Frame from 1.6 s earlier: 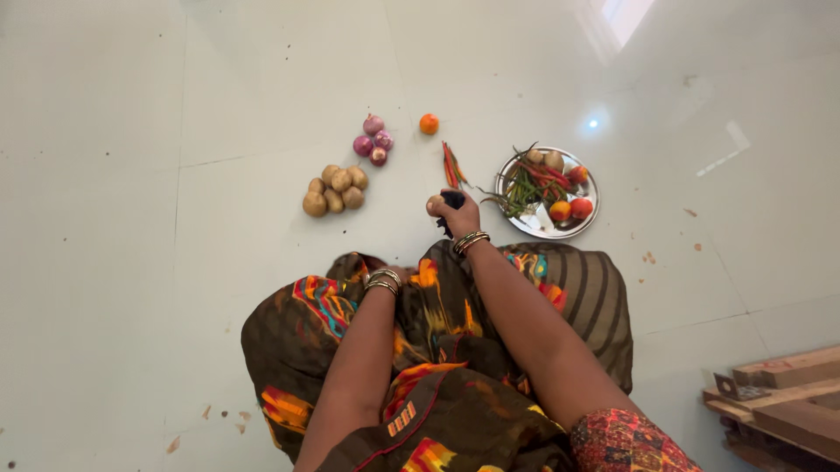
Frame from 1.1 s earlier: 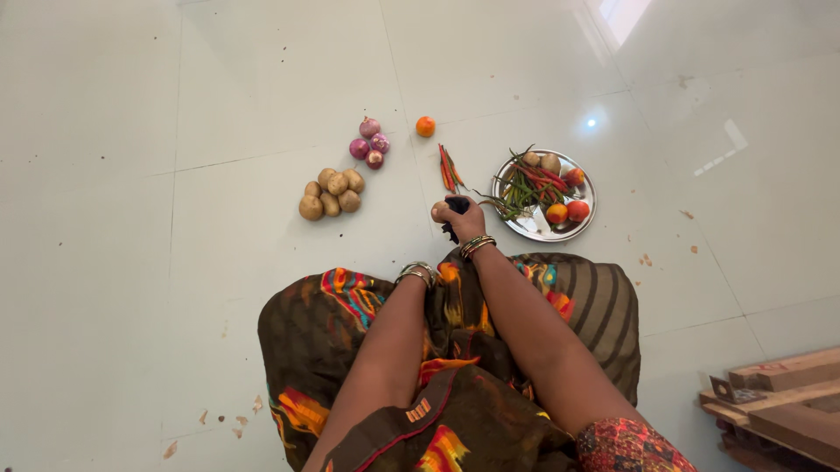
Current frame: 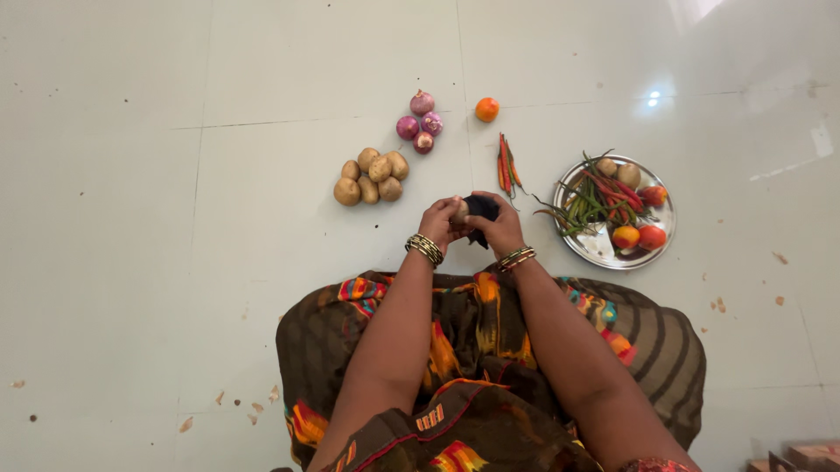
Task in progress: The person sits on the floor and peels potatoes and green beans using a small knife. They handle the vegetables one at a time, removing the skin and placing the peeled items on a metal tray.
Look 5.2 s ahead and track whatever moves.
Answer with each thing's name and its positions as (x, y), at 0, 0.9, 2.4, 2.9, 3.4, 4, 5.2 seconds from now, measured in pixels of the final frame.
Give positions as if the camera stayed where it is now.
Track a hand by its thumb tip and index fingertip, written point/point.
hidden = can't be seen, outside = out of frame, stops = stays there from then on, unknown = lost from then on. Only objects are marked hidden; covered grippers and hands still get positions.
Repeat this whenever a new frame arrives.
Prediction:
small round potato: (458, 210) (457, 196) (487, 189) (460, 200) (453, 196) (459, 203) (469, 208)
black cloth: (480, 214) (481, 204) (503, 201) (479, 201) (474, 203) (482, 205) (485, 209)
left hand: (457, 197)/(463, 202) (456, 186)/(453, 189) (512, 279)/(493, 273) (460, 197)/(456, 204) (455, 186)/(457, 193) (473, 201)/(456, 196) (390, 314)/(554, 264)
right hand: (468, 219)/(473, 197) (478, 195)/(474, 186) (490, 195)/(492, 184) (462, 211)/(468, 189) (472, 200)/(467, 186) (469, 204)/(469, 191) (470, 203)/(470, 194)

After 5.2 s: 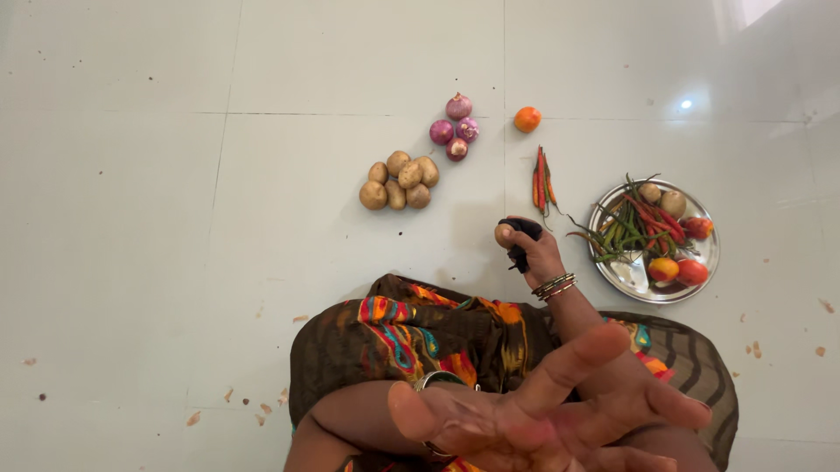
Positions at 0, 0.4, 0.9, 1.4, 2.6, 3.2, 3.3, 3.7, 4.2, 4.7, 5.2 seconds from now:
small round potato: (505, 235) (501, 234) (498, 232) (506, 235) (498, 228) (489, 227) (488, 223) (496, 217) stops
left hand: (443, 393)/(623, 350) (448, 370)/(602, 305) (407, 282)/(534, 198) (345, 220)/(317, 178) (483, 221)/(464, 211) (490, 214)/(493, 219) (489, 211)/(491, 214) (496, 209)/(496, 209) (499, 210)/(501, 209) (498, 212)/(496, 207) (497, 215)/(492, 208)
right hand: (508, 231)/(507, 220) (505, 231)/(504, 221) (503, 232)/(501, 222) (509, 232)/(508, 223) (502, 226)/(502, 215) (504, 226)/(502, 209) (509, 223)/(506, 210) (523, 219)/(524, 209) (513, 221)/(513, 209) stops

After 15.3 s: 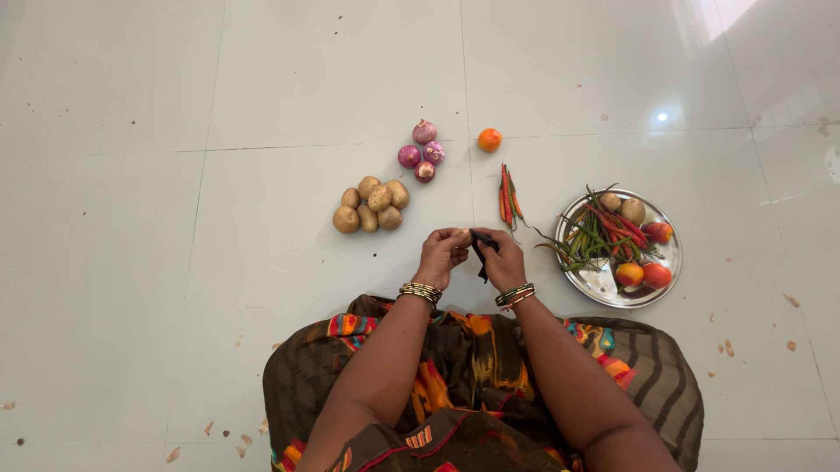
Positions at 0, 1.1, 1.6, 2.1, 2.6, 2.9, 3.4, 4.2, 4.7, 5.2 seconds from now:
small round potato: (462, 237) (465, 237) (463, 239) (461, 239) (460, 240) (462, 241) (461, 238) (457, 236) (406, 206) (350, 202)
left hand: (464, 230)/(458, 231) (465, 235)/(463, 231) (463, 234)/(458, 231) (462, 234)/(454, 231) (462, 236)/(454, 232) (464, 237)/(460, 234) (462, 235)/(460, 232) (462, 233)/(457, 228) (420, 205)/(402, 197) (360, 210)/(336, 189)

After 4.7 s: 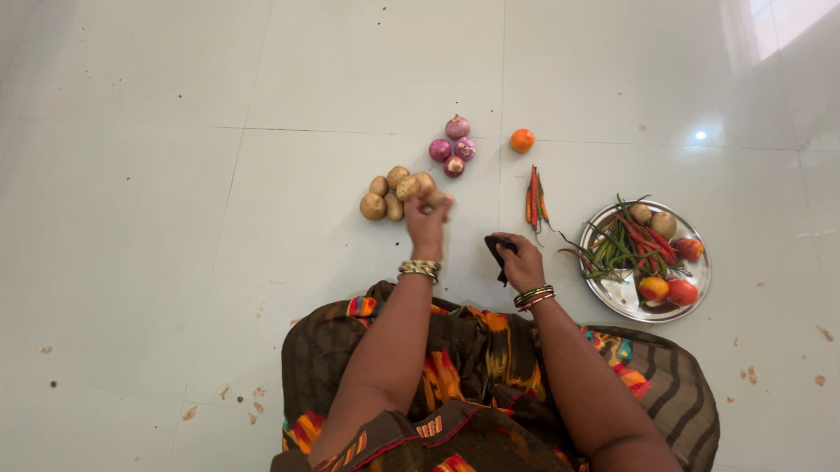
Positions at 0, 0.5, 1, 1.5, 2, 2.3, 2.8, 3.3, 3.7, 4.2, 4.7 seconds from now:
small round potato: (434, 198) (379, 188) (388, 183) (415, 186) stops
black cloth: (499, 252) (498, 251) (497, 251) (508, 254) (578, 228) (753, 243) (690, 275) (612, 257) (649, 241) (709, 264) (726, 253)
small oval potato: (378, 186) (378, 187) (378, 189) (378, 190) (401, 191) stops
long green chili: hidden hidden hidden hidden hidden hidden hidden hidden hidden (712, 232) (746, 214)
bunch of green chilies: (612, 250) (612, 250) (612, 250) (612, 250) (612, 250) (612, 250) (612, 250) (636, 239) (642, 243) (649, 245) (649, 245)
left hand: (449, 198)/(432, 188) (389, 197)/(368, 174) (388, 203)/(378, 181) (378, 188)/(357, 174) (391, 212)/(377, 199) (415, 214)/(403, 205) (458, 219)/(450, 211) (469, 223)/(460, 214) (471, 223)/(462, 214) (481, 221)/(471, 212) (502, 217)/(493, 210)
right hand: (499, 246)/(495, 236) (499, 246)/(495, 237) (500, 246)/(495, 237) (510, 248)/(506, 240) (590, 216)/(590, 213) (743, 226)/(753, 226) (673, 274)/(683, 268) (596, 264)/(614, 251) (636, 242)/(645, 241) (700, 246)/(708, 243) (723, 235)/(732, 233)

